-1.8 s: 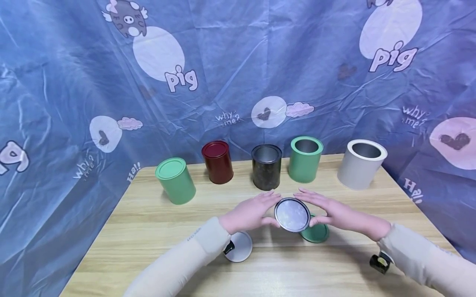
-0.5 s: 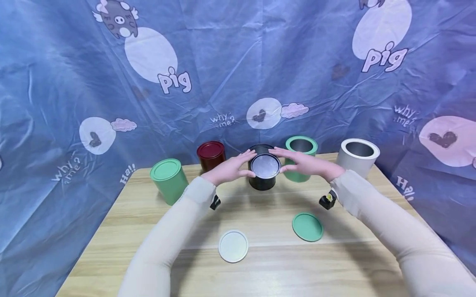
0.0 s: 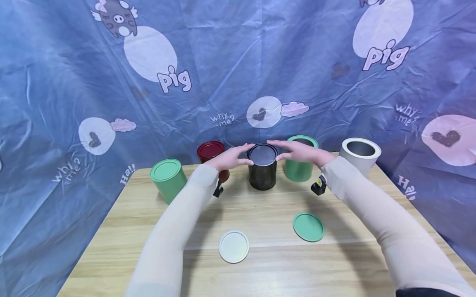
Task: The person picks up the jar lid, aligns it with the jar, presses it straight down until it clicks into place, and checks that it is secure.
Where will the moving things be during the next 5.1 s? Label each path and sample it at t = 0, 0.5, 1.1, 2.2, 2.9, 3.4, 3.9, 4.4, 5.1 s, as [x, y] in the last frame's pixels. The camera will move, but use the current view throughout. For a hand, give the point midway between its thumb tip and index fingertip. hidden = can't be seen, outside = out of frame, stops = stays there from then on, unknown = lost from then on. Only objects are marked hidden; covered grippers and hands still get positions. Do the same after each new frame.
left hand: [259, 154] [259, 152] [259, 153] [260, 153] [260, 155] [260, 155] [258, 153] [262, 154] [287, 183]
right hand: [277, 151] [276, 148] [276, 150] [277, 152] [278, 153] [277, 153] [279, 150] [284, 157] [314, 185]

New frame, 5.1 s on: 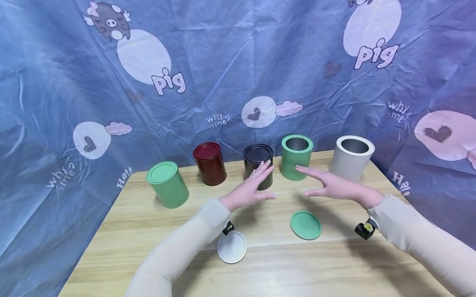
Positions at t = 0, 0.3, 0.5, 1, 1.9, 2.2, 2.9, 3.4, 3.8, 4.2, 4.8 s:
green jar lid: [306, 225] [306, 225] [306, 225] [306, 225] [306, 225] [306, 224] [306, 225] [308, 219] [311, 202] [312, 182] [303, 154]
left hand: [280, 182] [292, 201] [295, 211] [303, 222] unknown
right hand: [306, 183] [313, 201] [316, 208] [324, 219] [319, 225] [318, 227] [318, 227] [321, 220] [325, 202] [326, 184] [318, 154]

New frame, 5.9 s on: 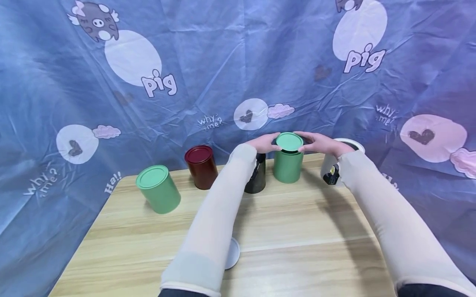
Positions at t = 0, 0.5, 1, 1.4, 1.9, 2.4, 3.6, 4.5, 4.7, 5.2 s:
left hand: [288, 140] [287, 142] [288, 145] [287, 146] [287, 147] [286, 147] [276, 146] [222, 214] [218, 230] [217, 247]

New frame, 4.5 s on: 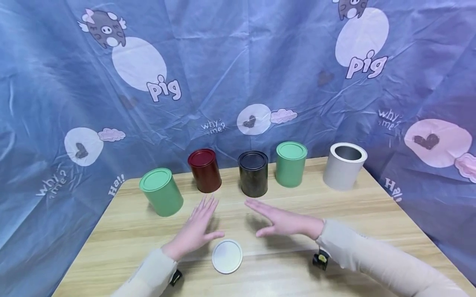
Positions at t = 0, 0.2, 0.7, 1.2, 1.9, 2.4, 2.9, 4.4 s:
white jar lid: [227, 256] [227, 256] [227, 256] [227, 256] [226, 251] [228, 248] [235, 240] [323, 164]
left hand: [224, 218] [221, 234] [220, 251] [221, 257] [223, 258] [224, 258] [229, 245] [317, 165]
right hand: [255, 220] [250, 236] [245, 248] [243, 254] [241, 253] [241, 253] [246, 242] [336, 166]

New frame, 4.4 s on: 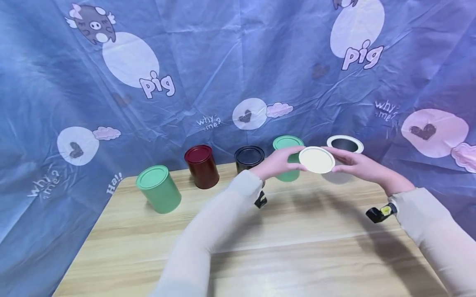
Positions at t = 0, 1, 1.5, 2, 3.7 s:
white jar lid: [317, 159] [342, 141] [344, 142] [344, 144] [343, 147]
left hand: [313, 159] [337, 138] [340, 140] [341, 141] [340, 144]
right hand: [332, 160] [359, 140] [362, 141] [361, 143] [361, 147]

